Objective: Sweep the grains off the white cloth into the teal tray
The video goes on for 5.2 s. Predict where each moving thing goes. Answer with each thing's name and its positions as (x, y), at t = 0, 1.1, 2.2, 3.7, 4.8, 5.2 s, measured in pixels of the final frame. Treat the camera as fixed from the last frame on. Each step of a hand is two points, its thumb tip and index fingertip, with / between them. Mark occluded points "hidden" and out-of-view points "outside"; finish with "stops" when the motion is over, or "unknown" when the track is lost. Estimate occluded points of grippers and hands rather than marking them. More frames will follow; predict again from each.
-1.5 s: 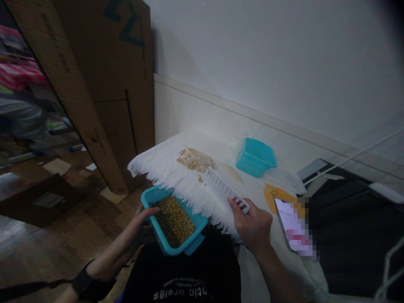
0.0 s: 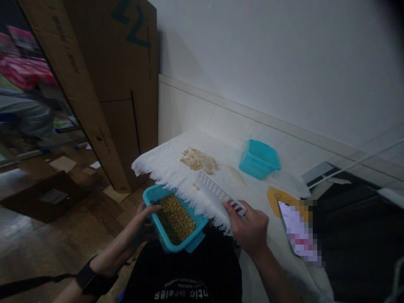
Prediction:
white slotted plastic scraper: (218, 196) (221, 182) (230, 181) (231, 191) (213, 201) (224, 182)
right hand: (226, 200)/(226, 206) (227, 185)/(227, 191) (236, 185)/(237, 192) (238, 195)/(239, 204) (222, 203)/(221, 207) (231, 185)/(232, 192)

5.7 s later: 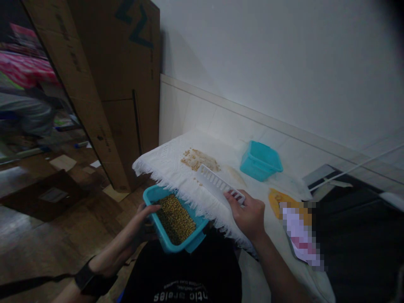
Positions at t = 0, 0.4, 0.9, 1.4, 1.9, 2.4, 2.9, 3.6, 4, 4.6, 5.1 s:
teal plastic tray: (175, 219) (176, 219) (176, 219) (176, 218) (174, 217) (171, 214) (166, 211) stops
white slotted plastic scraper: (219, 187) (214, 189) (211, 194) (220, 177) (213, 176) (212, 180) (204, 184) (225, 180) (216, 176) (208, 176) (210, 183)
pile of loose grains: (199, 161) (200, 160) (200, 161) (194, 159) (192, 158) (193, 158) (198, 161) (195, 161) (192, 159) (191, 157) (197, 159)
left hand: (163, 203)/(157, 201) (162, 204)/(158, 202) (162, 203)/(157, 203) (162, 204)/(158, 202) (160, 203)/(156, 201) (157, 202)/(154, 201) (154, 199)/(152, 199) stops
right hand: (226, 191)/(226, 197) (222, 193)/(222, 198) (218, 200)/(217, 203) (228, 178)/(228, 185) (221, 180)/(222, 186) (220, 183)/(221, 191) (212, 187)/(213, 193) (230, 181)/(234, 188) (221, 180)/(223, 187) (214, 181)/(216, 189) (216, 187)/(218, 196)

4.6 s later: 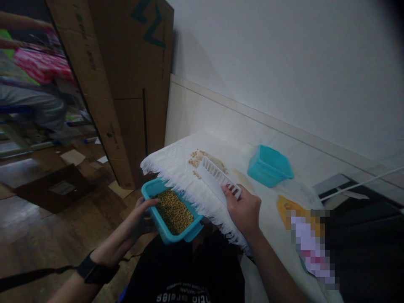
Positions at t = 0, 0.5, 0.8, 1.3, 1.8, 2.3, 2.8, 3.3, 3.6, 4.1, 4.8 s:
teal plastic tray: (172, 211) (172, 211) (172, 210) (170, 210) (170, 210) (167, 207) (166, 207) (168, 209) (169, 210) (171, 211) (179, 220)
white slotted plastic scraper: (217, 179) (219, 186) (217, 186) (210, 183) (218, 177) (209, 176) (201, 188) (209, 170) (206, 167) (236, 179) (238, 180)
pile of loose grains: (200, 158) (206, 161) (208, 162) (208, 162) (198, 159) (207, 159) (206, 163) (206, 161) (206, 161) (206, 160) (211, 163)
left hand: (161, 198)/(156, 197) (161, 199)/(156, 196) (160, 198)/(156, 197) (158, 197)/(155, 196) (159, 197)/(155, 196) (156, 196)/(152, 195) (155, 195)/(151, 193) (158, 197)/(154, 196) (159, 198)/(154, 196) (161, 199)/(156, 197) (169, 205)/(164, 203)
right hand: (223, 184)/(224, 192) (226, 191)/(226, 200) (224, 192)/(224, 200) (218, 189)/(218, 196) (225, 183)/(226, 192) (215, 179)/(216, 186) (209, 191)/(208, 195) (212, 173)/(212, 177) (210, 169)/(210, 174) (244, 180)/(243, 187) (243, 182)/(241, 190)

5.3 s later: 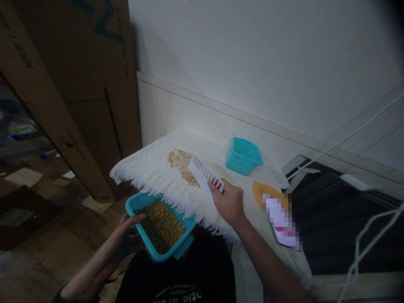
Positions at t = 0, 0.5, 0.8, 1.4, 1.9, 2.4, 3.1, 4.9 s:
white slotted plastic scraper: (205, 177) (224, 194) (225, 198) (218, 193) (217, 197) (212, 196) (209, 197) (213, 196)
right hand: (211, 182)/(210, 187) (231, 200)/(231, 207) (230, 203)/(231, 214) (225, 200)/(225, 207) (223, 204)/(224, 213) (219, 200)/(219, 207) (217, 201)/(215, 207) (220, 203)/(220, 209)

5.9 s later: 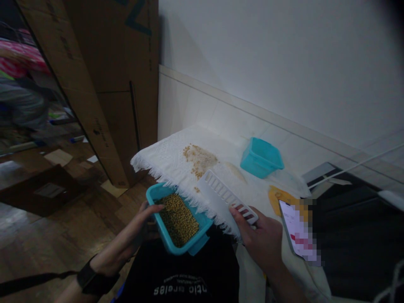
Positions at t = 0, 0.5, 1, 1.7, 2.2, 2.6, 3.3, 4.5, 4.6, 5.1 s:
white slotted plastic scraper: (225, 201) (220, 201) (219, 209) (241, 187) (232, 187) (230, 187) (230, 192) (228, 194) (228, 194) (224, 198)
right hand: (232, 208)/(229, 212) (227, 208)/(224, 212) (227, 217)/(223, 217) (248, 190)/(250, 196) (240, 193)/(241, 202) (237, 193)/(237, 200) (238, 199)/(239, 209) (235, 201)/(235, 211) (235, 202)/(235, 211) (232, 203)/(231, 212)

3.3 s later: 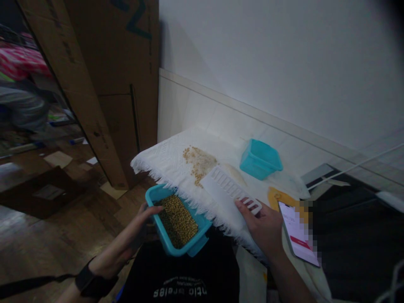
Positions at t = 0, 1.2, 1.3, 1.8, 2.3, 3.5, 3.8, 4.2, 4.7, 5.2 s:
white slotted plastic scraper: (230, 194) (227, 196) (227, 196) (224, 199) (221, 196) (223, 198) (215, 198) (225, 187) stops
right hand: (237, 200)/(238, 210) (235, 203)/(235, 213) (235, 203)/(234, 213) (232, 205)/(231, 213) (228, 202)/(226, 209) (229, 204)/(229, 214) (224, 204)/(223, 212) (231, 193)/(232, 203) (232, 196)/(233, 205) (230, 196)/(231, 206)

